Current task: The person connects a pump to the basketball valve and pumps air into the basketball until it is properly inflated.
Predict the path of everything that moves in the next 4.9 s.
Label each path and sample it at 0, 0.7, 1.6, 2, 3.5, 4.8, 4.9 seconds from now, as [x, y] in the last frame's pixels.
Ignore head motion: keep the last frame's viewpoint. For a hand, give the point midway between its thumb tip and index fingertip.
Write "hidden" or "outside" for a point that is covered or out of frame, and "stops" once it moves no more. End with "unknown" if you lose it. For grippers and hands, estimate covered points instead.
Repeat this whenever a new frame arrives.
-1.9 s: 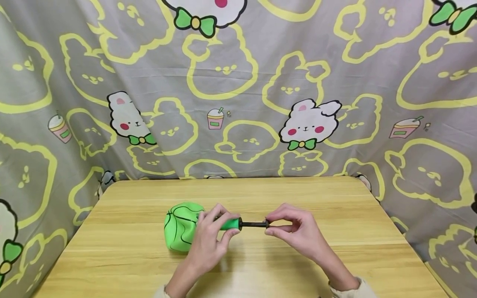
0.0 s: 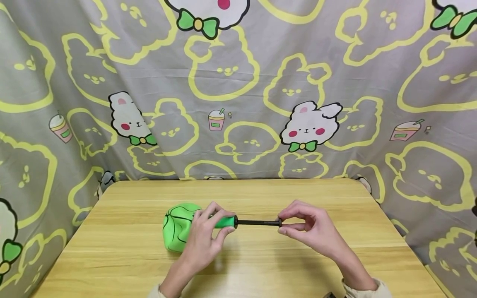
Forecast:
green and black hand pump: [234, 222] [236, 228] [240, 232] [239, 228] stops
left hand: [237, 224] [243, 230] [249, 235] [245, 232] [242, 229] stops
right hand: [282, 228] [266, 233] [261, 238] [268, 236] [265, 232] stops

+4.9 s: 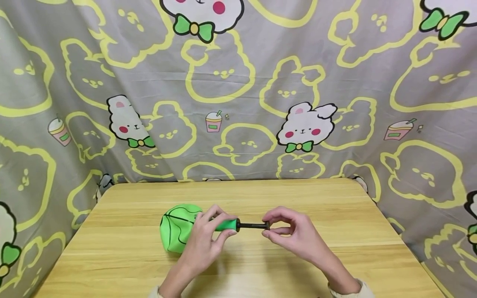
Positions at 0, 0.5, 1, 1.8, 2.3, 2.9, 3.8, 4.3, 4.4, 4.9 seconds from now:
left hand: [238, 228] [230, 222] [233, 224] [244, 232] [244, 231] [238, 228] [239, 228] [241, 230] [242, 232] [245, 234]
right hand: [264, 230] [277, 224] [272, 224] [251, 233] [252, 233] [267, 230] [276, 229] [260, 232] [257, 233] [251, 236]

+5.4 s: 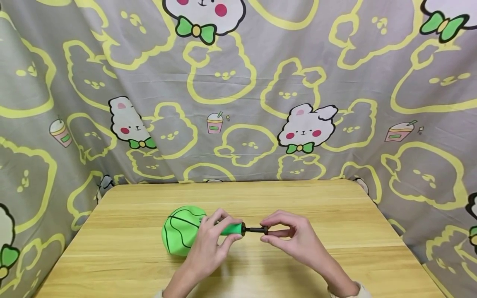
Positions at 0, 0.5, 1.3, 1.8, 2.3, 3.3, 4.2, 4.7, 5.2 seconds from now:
left hand: [244, 232] [238, 227] [236, 226] [239, 228] [244, 233] [240, 229] [236, 227] [241, 230] [245, 235]
right hand: [262, 234] [275, 229] [283, 227] [270, 230] [257, 234] [270, 230] [283, 227] [267, 231] [254, 236]

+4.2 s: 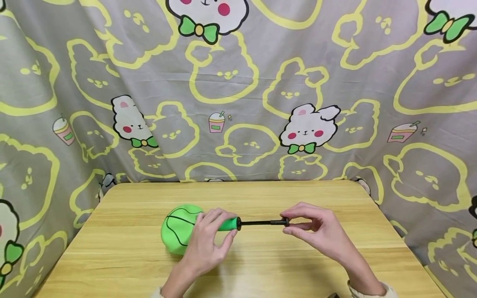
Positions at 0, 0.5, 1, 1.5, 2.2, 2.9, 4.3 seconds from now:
left hand: [238, 227] [242, 230] [246, 234] [246, 233] [239, 227] [238, 227] [246, 234]
right hand: [285, 227] [269, 231] [256, 235] [257, 235] [280, 229] [283, 229] [254, 235]

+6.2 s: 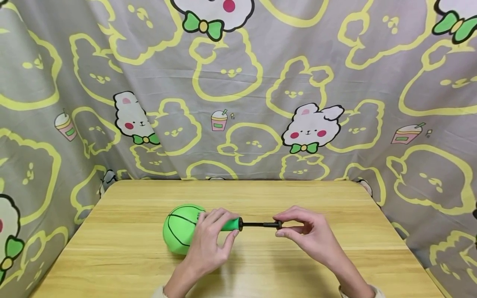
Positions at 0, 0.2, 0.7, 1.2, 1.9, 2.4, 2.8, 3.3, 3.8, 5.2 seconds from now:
left hand: [240, 227] [241, 228] [246, 233] [247, 234] [238, 226] [236, 224] [238, 226] [241, 228] [247, 234] [238, 224]
right hand: [278, 229] [272, 230] [258, 234] [258, 235] [277, 230] [286, 228] [282, 228] [268, 230] [258, 234] [283, 227]

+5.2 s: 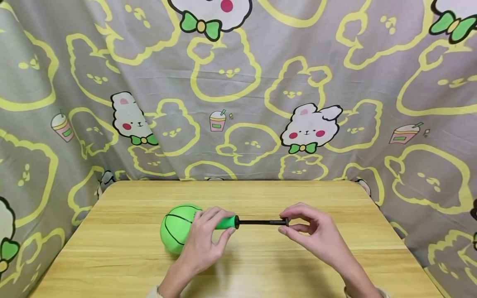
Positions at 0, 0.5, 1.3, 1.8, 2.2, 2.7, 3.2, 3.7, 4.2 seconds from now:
green and black hand pump: [235, 222] [233, 221] [236, 228] [240, 233] [238, 228] [236, 225] [234, 223] [235, 224] [237, 228]
left hand: [236, 224] [234, 224] [241, 230] [248, 235] [245, 231] [238, 228] [235, 225] [236, 226] [241, 231]
right hand: [282, 227] [281, 226] [264, 231] [255, 237] [262, 235] [275, 231] [283, 230] [280, 230] [267, 234]

